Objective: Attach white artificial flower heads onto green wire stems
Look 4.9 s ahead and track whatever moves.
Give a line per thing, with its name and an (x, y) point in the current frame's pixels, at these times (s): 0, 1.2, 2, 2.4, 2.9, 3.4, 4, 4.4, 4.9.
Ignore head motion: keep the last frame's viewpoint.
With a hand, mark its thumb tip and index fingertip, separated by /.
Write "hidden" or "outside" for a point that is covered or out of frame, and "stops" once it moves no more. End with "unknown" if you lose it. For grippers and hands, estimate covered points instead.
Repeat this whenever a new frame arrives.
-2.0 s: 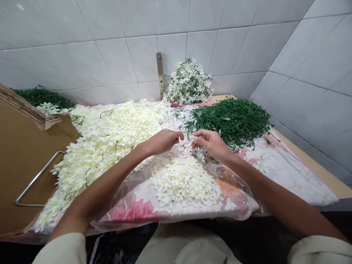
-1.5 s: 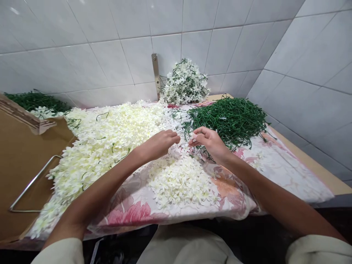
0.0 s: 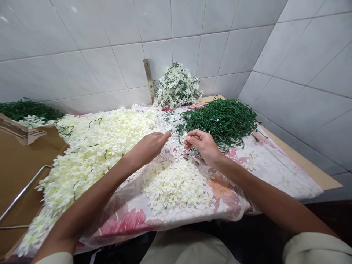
left hand: (163, 141)/(169, 140) (175, 139)/(174, 143) (174, 140)/(175, 143) (173, 141)/(176, 144) (172, 142)/(176, 144) (176, 144)/(179, 147) stops
right hand: (185, 137)/(188, 138) (181, 145)/(182, 143) (180, 147)/(181, 143) (180, 147)/(181, 144) (179, 147)/(179, 149) (181, 150)/(176, 150) (181, 148)/(179, 149) stops

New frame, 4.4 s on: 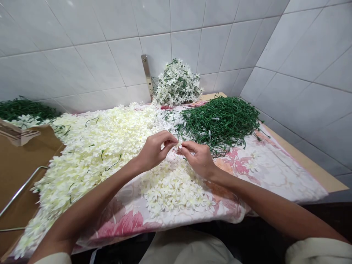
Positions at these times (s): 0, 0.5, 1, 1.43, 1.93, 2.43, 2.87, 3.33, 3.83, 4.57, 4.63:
white artificial flower head: (179, 145) (178, 147) (180, 148) (179, 147) (182, 149) (233, 161) (270, 169) stops
left hand: (177, 143)/(177, 145) (176, 143)/(176, 146) (178, 145)/(177, 147) (178, 144)/(178, 147) (184, 148)/(181, 150) (193, 160)/(193, 160) (185, 149)/(183, 149) (166, 148)/(167, 147) (167, 155)/(164, 157) (166, 151)/(159, 152) (166, 152)/(161, 151)
right hand: (180, 148)/(177, 149) (181, 148)/(177, 148) (181, 149)/(179, 152) (181, 149)/(180, 149) (184, 152)/(183, 154) (239, 166)/(235, 165) (271, 166)/(269, 167) (272, 173)/(276, 170) (318, 168)/(328, 152) (176, 158)/(177, 160) (177, 156)/(177, 157)

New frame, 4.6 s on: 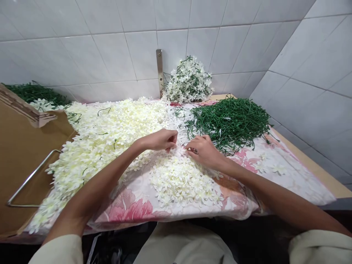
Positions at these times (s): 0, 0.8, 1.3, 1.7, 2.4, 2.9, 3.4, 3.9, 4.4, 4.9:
white artificial flower head: hidden (188, 144) (193, 140) (195, 142) (196, 143) (195, 145) (212, 139) (273, 172) hidden hidden
left hand: (177, 145)/(173, 145) (186, 144)/(185, 141) (189, 138)/(191, 138) (193, 140)/(194, 142) (191, 141)/(193, 144) (193, 143)/(192, 144) (198, 141)/(193, 134) (192, 143)/(190, 140) (184, 149)/(183, 148) (181, 145)/(180, 148)
right hand: (187, 151)/(187, 152) (198, 139)/(200, 137) (196, 141)/(191, 142) (195, 143)/(190, 145) (196, 145)/(191, 144) (197, 146)/(191, 146) (215, 142)/(213, 146) (278, 174)/(275, 175) (291, 185)/(288, 175) (326, 185)/(337, 177)

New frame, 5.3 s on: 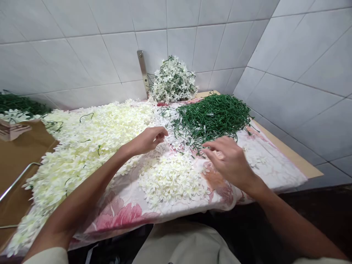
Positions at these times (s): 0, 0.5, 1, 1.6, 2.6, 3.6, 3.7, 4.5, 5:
left hand: (165, 140)/(166, 139) (162, 137)/(158, 138) (159, 136)/(160, 138) (164, 140)/(165, 141) (166, 133)/(166, 135) (168, 132)/(168, 134) (168, 132)/(168, 134) (169, 132)/(169, 134) (171, 132)/(170, 135)
right hand: (205, 148)/(203, 148) (171, 145)/(164, 141) (176, 143)/(170, 143) (178, 145)/(179, 148) (169, 136)/(172, 133) (171, 135)/(172, 135) stops

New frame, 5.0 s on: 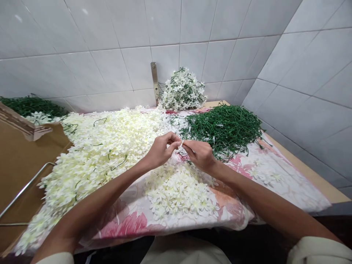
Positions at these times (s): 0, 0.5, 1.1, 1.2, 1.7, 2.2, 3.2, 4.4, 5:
white artificial flower head: (181, 144) (221, 154) (262, 170) hidden hidden hidden hidden hidden hidden
left hand: (182, 142)/(181, 144) (192, 157)/(189, 158) (183, 156)/(185, 156) (178, 157)/(181, 155) (177, 162)/(174, 163) (172, 161)/(170, 162) (173, 161)/(173, 163) (177, 165)/(177, 167) (177, 165)/(178, 164)
right hand: (184, 146)/(180, 145) (227, 158)/(222, 160) (272, 166)/(266, 163) (278, 162)/(272, 159) (190, 165)/(186, 163) (182, 162)/(182, 164) (178, 161)/(178, 164) (181, 166)/(178, 169) (182, 166)/(181, 170)

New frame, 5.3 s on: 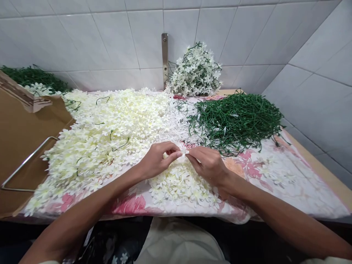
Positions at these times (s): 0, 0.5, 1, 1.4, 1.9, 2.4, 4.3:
white artificial flower head: (184, 153) (183, 155) (183, 155) (183, 153) (183, 156) (237, 148) hidden
left hand: (181, 153)/(179, 156) (180, 155)/(179, 160) (180, 155)/(179, 161) (180, 153)/(178, 158) (178, 156)/(177, 162) (180, 155)/(183, 154) (196, 193)/(193, 193)
right hand: (188, 154)/(188, 161) (187, 156)/(185, 162) (188, 156)/(185, 161) (190, 155)/(187, 156) (190, 158)/(190, 166) (244, 153)/(239, 154) unknown

